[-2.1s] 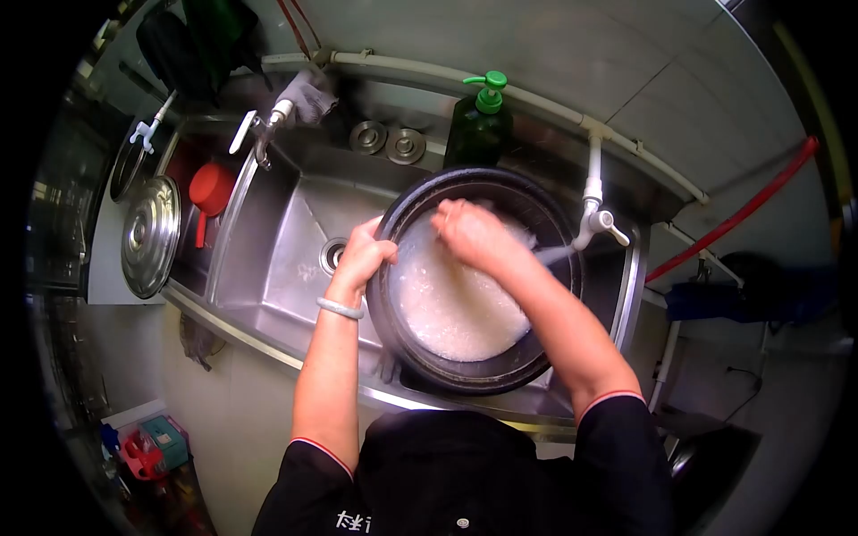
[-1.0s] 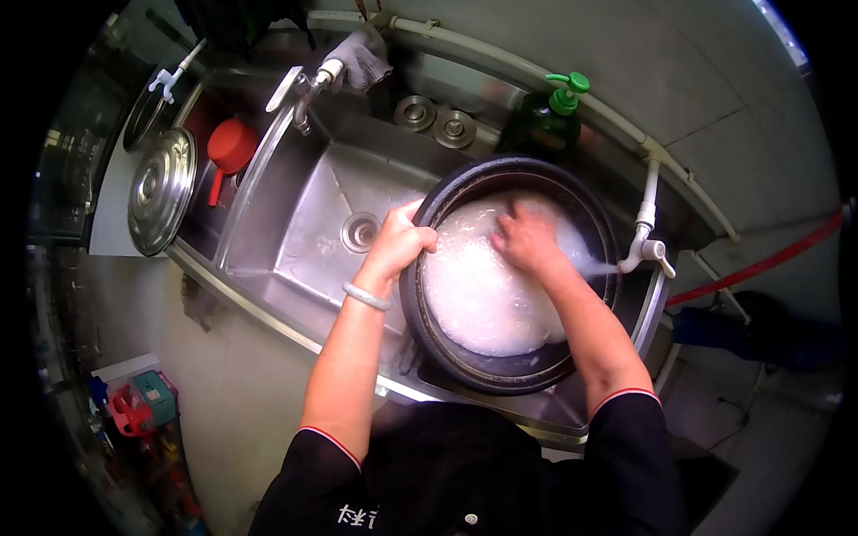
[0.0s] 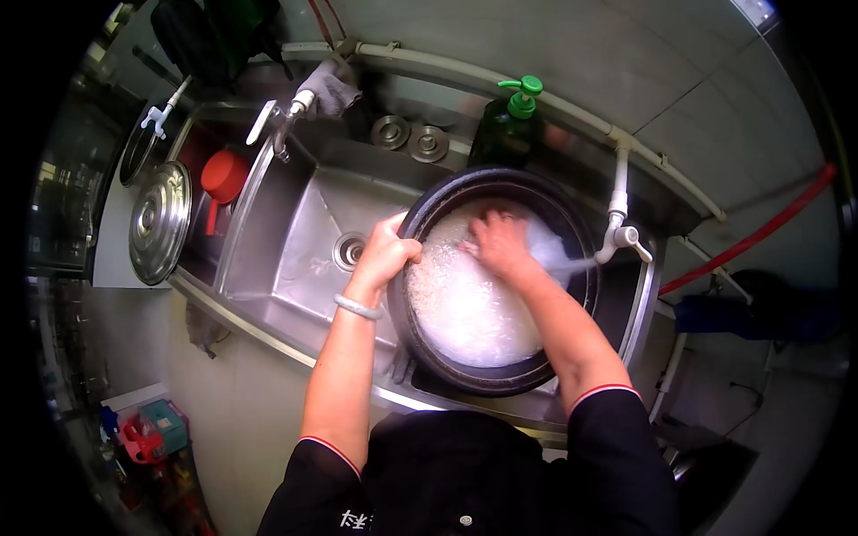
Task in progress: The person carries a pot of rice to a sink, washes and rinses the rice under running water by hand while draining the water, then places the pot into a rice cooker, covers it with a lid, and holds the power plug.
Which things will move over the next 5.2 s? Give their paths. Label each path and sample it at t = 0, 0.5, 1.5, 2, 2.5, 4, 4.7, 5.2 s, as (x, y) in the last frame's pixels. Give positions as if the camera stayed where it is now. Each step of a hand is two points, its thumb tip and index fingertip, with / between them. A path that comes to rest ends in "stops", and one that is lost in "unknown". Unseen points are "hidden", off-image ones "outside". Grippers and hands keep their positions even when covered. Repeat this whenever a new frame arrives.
black inner pot with rice: (495, 281) (497, 284) (494, 283) (493, 281) (500, 282) (441, 373) (452, 372) (454, 367)
left hand: (414, 255)/(428, 228) (413, 253)/(428, 226) (409, 251)/(424, 224) (407, 250)/(421, 224) (414, 254)/(426, 224) (356, 405)/(358, 360) (383, 410)/(383, 367) (396, 402)/(397, 358)
right hand: (465, 245)/(477, 227) (467, 336)/(467, 333) (527, 308)/(528, 305) (626, 276)/(626, 257) (599, 299)/(600, 279) (542, 339)/(529, 321) stops

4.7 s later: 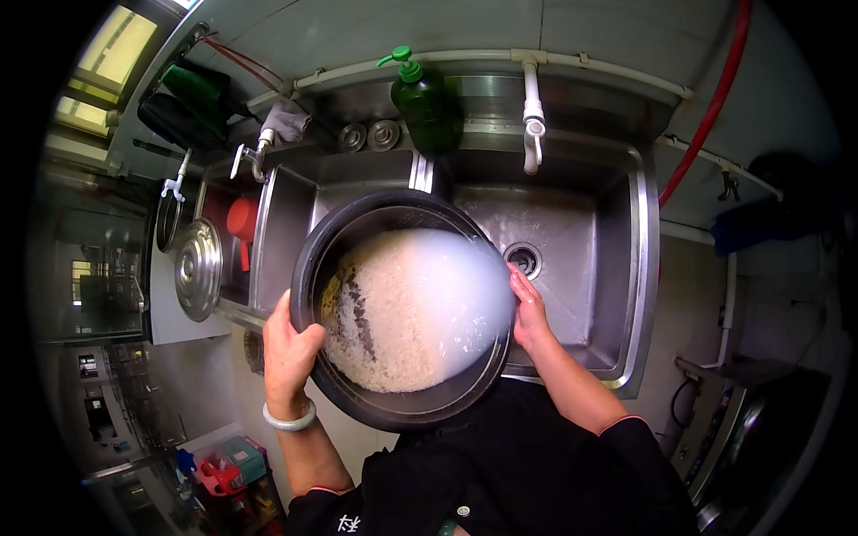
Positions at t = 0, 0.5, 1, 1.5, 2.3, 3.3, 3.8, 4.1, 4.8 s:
black inner pot with rice: (404, 308) (407, 304) (412, 301) (413, 300) (413, 301) (418, 298) (419, 296) (423, 293) (428, 243)
left hand: (315, 328)/(317, 295) (320, 318)/(321, 284) (328, 313)/(327, 279) (335, 312)/(331, 276) (341, 313)/(335, 274) (351, 310)/(344, 270) (357, 308)/(348, 264) (362, 300)/(355, 254) (347, 229)/(345, 214)

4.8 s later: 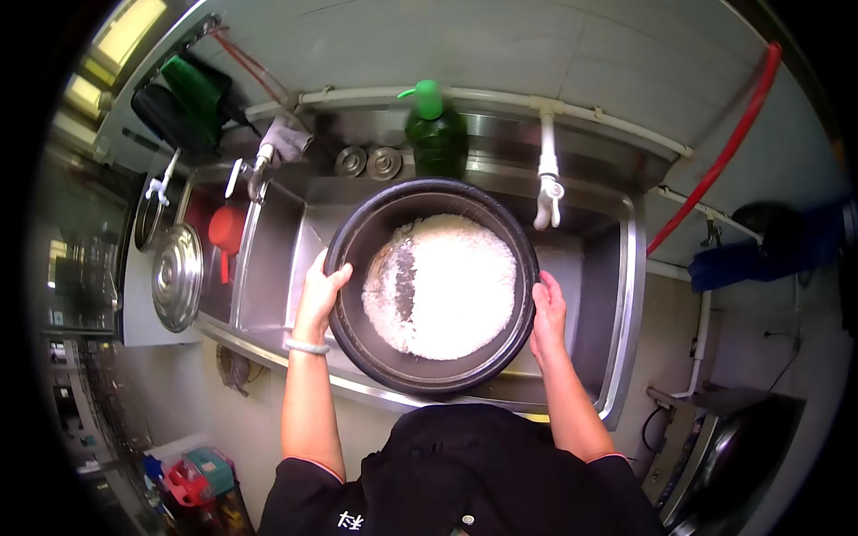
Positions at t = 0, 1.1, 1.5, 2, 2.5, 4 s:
black inner pot with rice: (432, 287) (439, 275) (436, 270) stops
left hand: (351, 267)/(347, 249) (371, 255)/(369, 233) (364, 266)/(366, 234) stops
right hand: (537, 285)/(542, 272) (519, 260)/(524, 249) (429, 230)/(458, 219) (456, 298)/(448, 269) (453, 287)/(447, 292) (417, 349)/(439, 298)

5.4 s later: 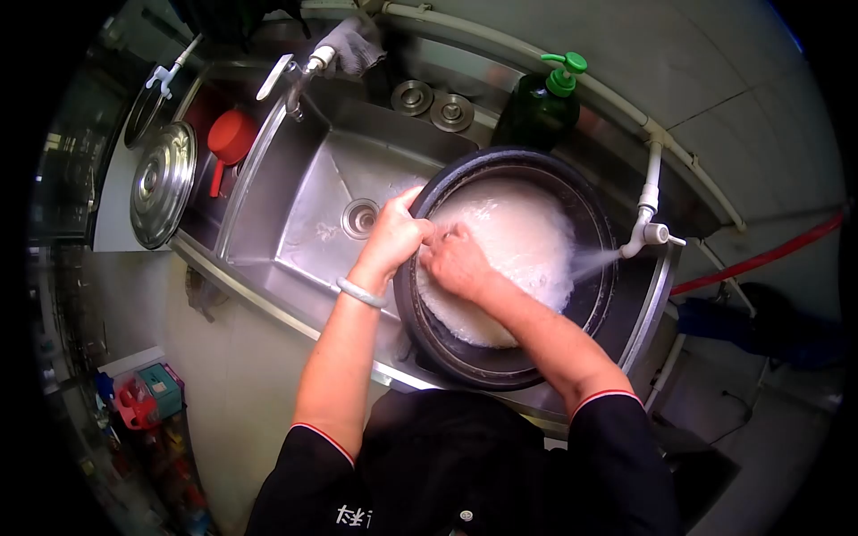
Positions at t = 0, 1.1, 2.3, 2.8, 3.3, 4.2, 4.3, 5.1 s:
black inner pot with rice: (507, 268) (509, 267) (510, 265) (514, 268) (519, 269) (459, 349) (456, 352) (465, 361)
left hand: (429, 231)/(442, 199) (426, 230)/(438, 195) (428, 233)/(444, 196) (429, 234)/(444, 199) (432, 233)/(448, 200) (364, 364)/(367, 313) (364, 376)/(366, 322) (392, 405)/(390, 358)
right hand: (433, 270)/(431, 259) (439, 252)/(436, 244) (504, 292)/(497, 288) (682, 253)/(688, 232) (622, 295)/(635, 278) (566, 333)/(551, 311) (561, 332)/(547, 311) (552, 332)/(547, 316)

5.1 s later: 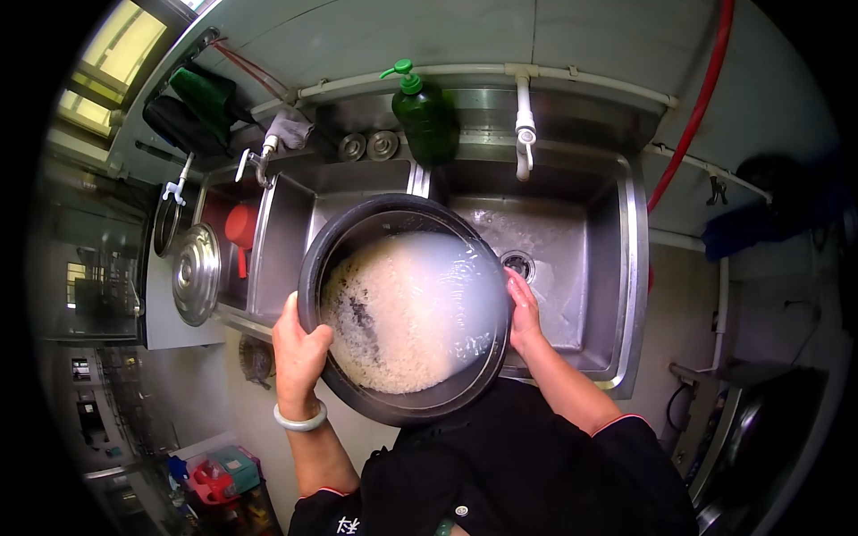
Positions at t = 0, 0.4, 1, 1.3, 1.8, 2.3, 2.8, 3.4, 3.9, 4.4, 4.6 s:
black inner pot with rice: (405, 310) (410, 308) (411, 306) (412, 304) (412, 305) (412, 304) (415, 301) (419, 301) (420, 299) stops
left hand: (321, 327)/(319, 295) (328, 323)/(323, 291) (337, 319)/(326, 284) (340, 318)/(329, 285) (344, 320)/(332, 285) (346, 324)/(334, 284) (353, 319)/(341, 278) (359, 317)/(348, 275) (362, 312)/(351, 276) (369, 308)/(359, 269) (370, 307)/(360, 265)
right hand: (510, 280)/(504, 269) (511, 283)/(504, 273) (509, 286)/(504, 275) (509, 286)/(503, 276) (504, 287)/(499, 277) (502, 287)/(497, 278) (503, 286)/(497, 280) stops

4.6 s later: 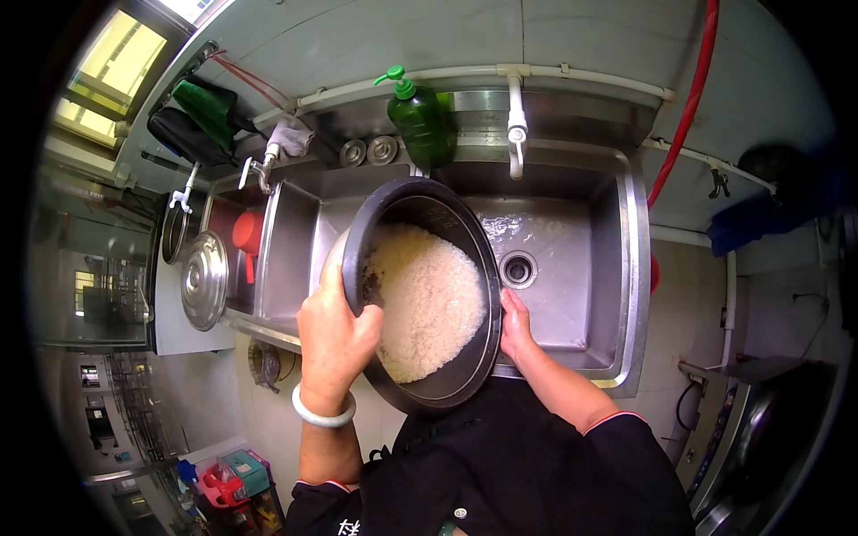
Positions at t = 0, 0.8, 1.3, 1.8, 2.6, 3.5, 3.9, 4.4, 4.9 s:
black inner pot with rice: (421, 296) (434, 247) (434, 230) stops
white plastic tap handle: (517, 149) (517, 149) (515, 145) (523, 137) (532, 139) stops
left hand: (361, 303)/(351, 263) (353, 248)/(350, 232) (362, 224)/(360, 209) stops
right hand: (504, 289)/(495, 286) (534, 240)/(544, 227) (504, 160)/(523, 126) (526, 138)/(518, 135) (497, 234)/(505, 218) (404, 197)/(420, 187) (457, 241)/(445, 234) (451, 302)/(459, 282) (413, 224)/(402, 206)

